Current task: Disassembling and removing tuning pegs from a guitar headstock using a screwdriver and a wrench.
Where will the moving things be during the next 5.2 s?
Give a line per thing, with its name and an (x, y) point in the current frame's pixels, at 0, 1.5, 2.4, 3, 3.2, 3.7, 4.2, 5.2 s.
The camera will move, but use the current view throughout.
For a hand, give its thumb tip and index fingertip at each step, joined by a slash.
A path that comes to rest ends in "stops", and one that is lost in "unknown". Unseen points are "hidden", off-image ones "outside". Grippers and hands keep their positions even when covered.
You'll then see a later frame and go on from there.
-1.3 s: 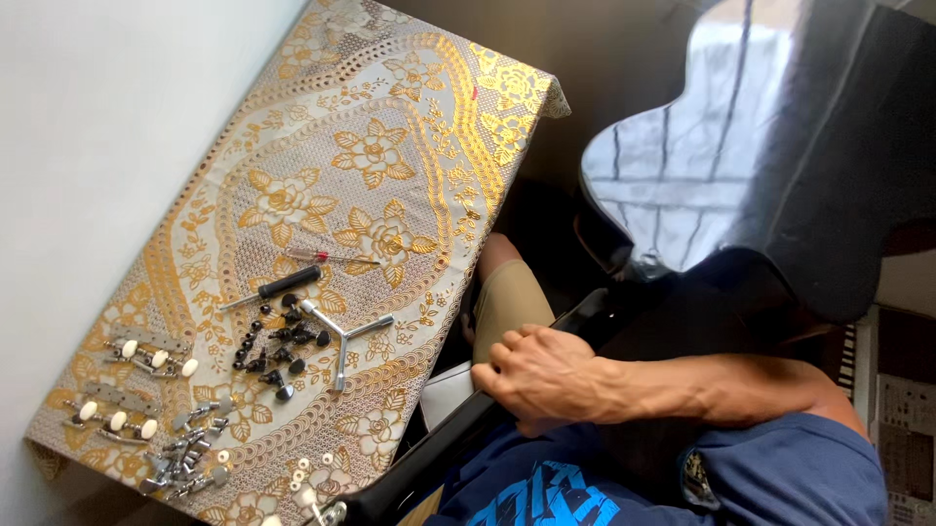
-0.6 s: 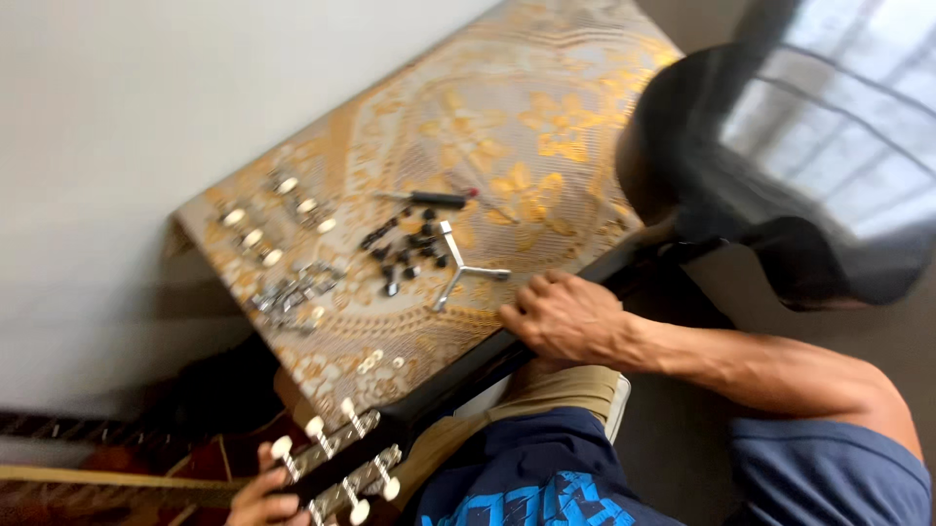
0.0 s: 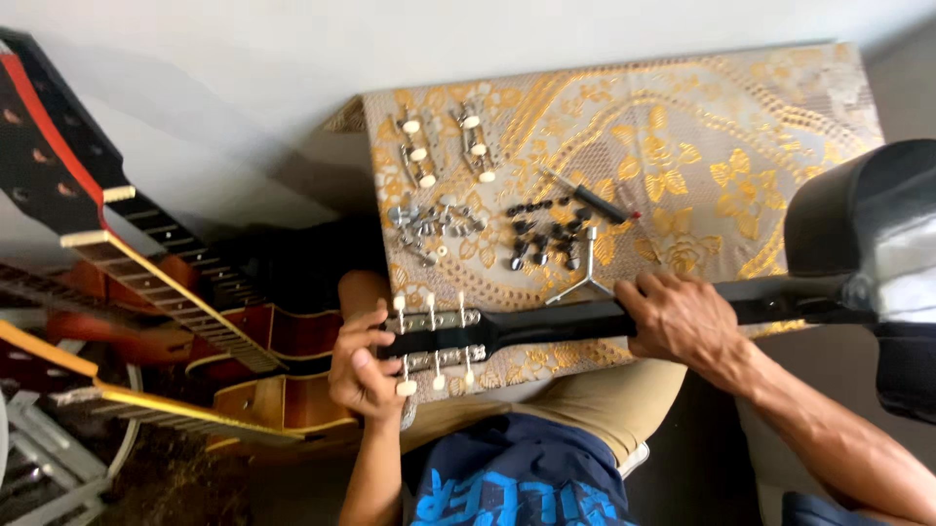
black acoustic guitar: (760, 297) (751, 222) (776, 229) (782, 231) (780, 236) (791, 239) (786, 232) (711, 241)
Y-shaped metal socket wrench: (589, 279) (589, 279) (589, 279) (584, 224) (588, 226) (622, 158) (613, 134) (618, 135)
tuning key with white knob: (399, 307) (444, 292) (446, 300) (452, 306) (454, 307) (460, 303) (458, 299) (454, 290)
left hand: (359, 355)/(399, 375) (435, 325)/(455, 330) (449, 310)/(449, 284) (445, 320)/(451, 288) (448, 321)/(453, 290) (453, 314)/(461, 291) (452, 310)/(461, 285) (441, 310)/(440, 294)
right hand: (639, 334)/(632, 303) (653, 276)/(655, 234) (667, 284)/(666, 249) (585, 240)/(613, 241) (584, 240)/(611, 245) (630, 119)/(654, 133) (613, 111)/(640, 125) (580, 301)/(570, 271)

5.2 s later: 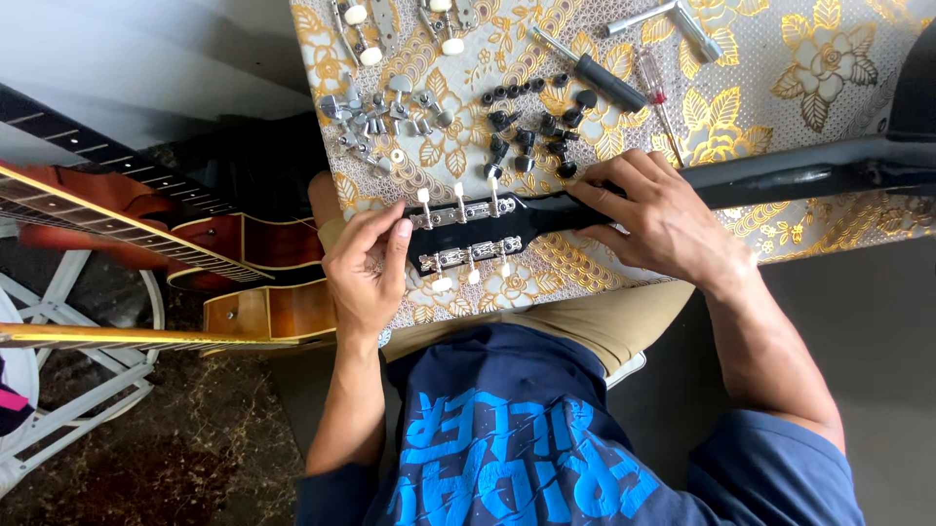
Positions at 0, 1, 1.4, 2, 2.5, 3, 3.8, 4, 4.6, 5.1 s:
black acoustic guitar: (760, 178) (788, 180) (781, 173) (708, 184) (705, 185) (727, 185) (726, 185) (723, 187) (718, 186) (714, 187)
black-handled screwdriver: (600, 76) (642, 59) (694, 162) hidden hidden hidden hidden hidden (418, 229) (410, 230)
left hand: (405, 224)/(406, 204) (422, 227)/(420, 193) (434, 227)/(424, 188) (420, 219)/(424, 187) (420, 221)/(422, 186) (431, 244)/(423, 203) (440, 243)/(427, 202) (440, 243)/(423, 194) (440, 233)/(419, 188) (431, 231)/(416, 185)
right hand: (575, 230)/(570, 192) (646, 68)/(663, 50) (720, 108)/(683, 173) (453, 179)/(475, 248) (435, 189)/(455, 254) (426, 190)/(424, 257) (427, 192)/(436, 261) (421, 200)/(436, 265) (413, 243)/(411, 224) (420, 243)/(404, 239)

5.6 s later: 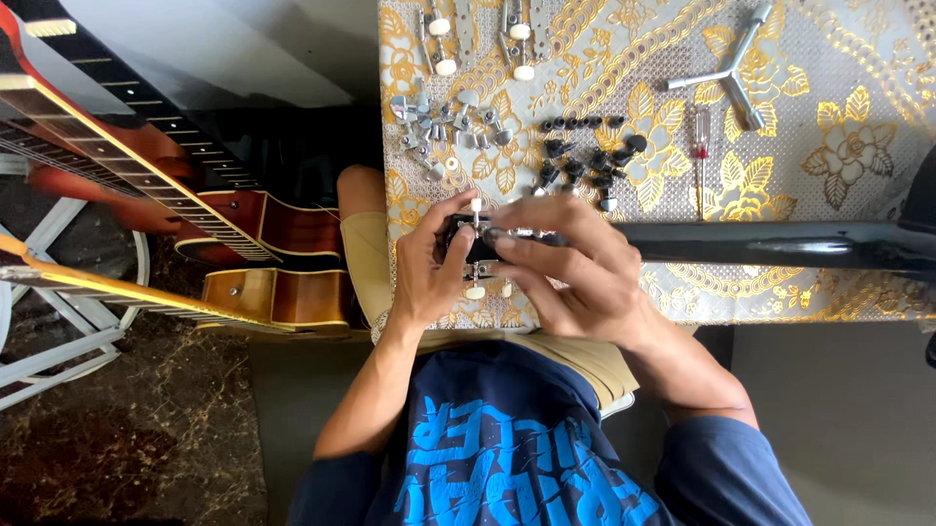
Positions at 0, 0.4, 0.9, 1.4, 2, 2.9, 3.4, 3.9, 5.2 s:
black acoustic guitar: (768, 243) (771, 243) (777, 245) (780, 246) (781, 247) (783, 248) (783, 248) (784, 249) (825, 253)
black-handled screwdriver: (491, 234) (503, 235) (499, 236) (494, 240) (499, 237) (501, 241) (503, 241) (502, 241) (569, 240)
left hand: (460, 234)/(474, 193) (462, 237)/(461, 199) (482, 236)/(484, 222) (476, 237)/(485, 224) (479, 236)/(482, 227) (480, 232)/(484, 228) (480, 233)/(484, 227) (482, 234)/(484, 229) (511, 231)/(526, 226)
right hand: (495, 268)/(497, 252) (504, 256)/(513, 239) (510, 242)/(503, 237) (504, 261)/(496, 250) (507, 246)/(506, 234) (510, 252)/(507, 242) (513, 251)/(506, 243) (513, 252)/(515, 242) (537, 226)/(533, 215)

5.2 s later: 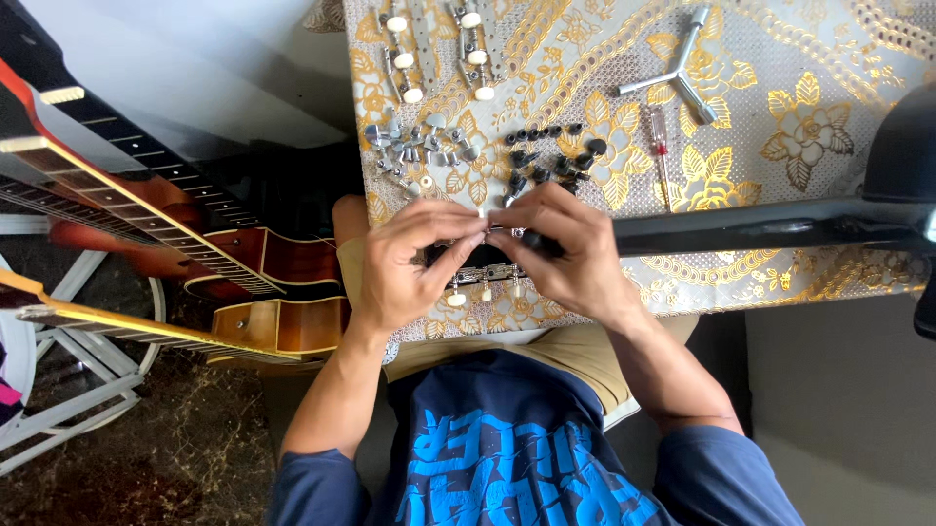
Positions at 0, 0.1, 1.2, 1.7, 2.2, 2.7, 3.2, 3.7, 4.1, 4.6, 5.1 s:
black acoustic guitar: (753, 226) (755, 226) (806, 222) (754, 227) (752, 228) (763, 229) (753, 228) (772, 227) (770, 228) (740, 232) (785, 224)
black-handled screwdriver: (526, 238) (526, 242) (546, 53) (704, 216) (676, 252) (679, 245) (673, 241) (692, 248) (710, 254) (460, 198) (529, 73)
tuning key with white knob: hidden hidden (450, 221) (449, 220) (452, 223) (449, 226) (452, 227) (465, 229) (476, 226) (491, 161) (504, 105)
small tuner gear with screw: (487, 229) (487, 230) hidden (533, 45) (533, 45) (533, 45) (533, 45) (533, 45) (533, 45) (533, 45) hidden
left hand: (474, 236)/(486, 229) (474, 239)/(486, 231) (422, 237)/(427, 191) (427, 237)/(437, 193) (418, 236)/(442, 191) (414, 244)/(431, 201) (417, 208)/(410, 196) (526, 32)/(526, 42) (528, 42)/(517, 57) (444, 244)/(444, 231) (434, 242)/(425, 216)
right hand: (497, 229)/(490, 218) (498, 229)/(489, 223) (547, 42)/(550, 41) (562, 248)/(572, 236) (556, 265)/(552, 237) (558, 273)/(551, 235) (560, 271)/(551, 235) (578, 265)/(581, 236) (578, 237)/(578, 224) (446, 225)/(448, 222) (516, 90)/(497, 78)

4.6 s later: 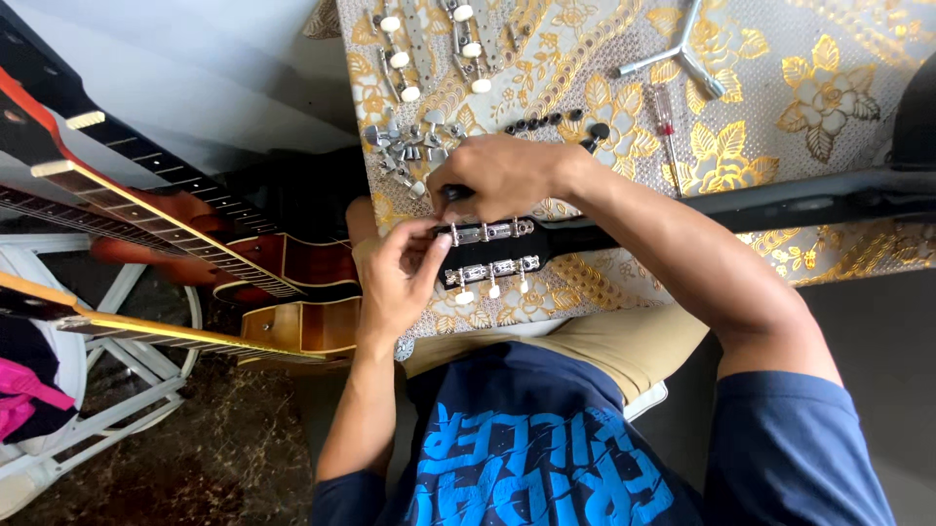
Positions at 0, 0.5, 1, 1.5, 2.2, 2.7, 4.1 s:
black acoustic guitar: (753, 209) (801, 198) (826, 204) (818, 202) (818, 202) (760, 204) (750, 205)
black-handled screwdriver: (456, 193) (518, 60) outside outside (532, 19) hidden hidden
tuning key with white knob: (474, 155) (490, 96) (541, 13) hidden hidden (524, 40) (524, 40)
left hand: (443, 240)/(443, 227) (433, 238)/(423, 212) (435, 243)/(432, 225) (492, 51)/(490, 37) (506, 59)/(496, 51) (479, 223)/(474, 193) (482, 230)/(491, 202)
right hand: (443, 220)/(447, 218) (506, 78)/(486, 68) (538, 9)/(537, 2) (538, 9)/(519, 18) (539, 24)/(520, 29) (557, 162)/(567, 235) (500, 238)/(474, 257)

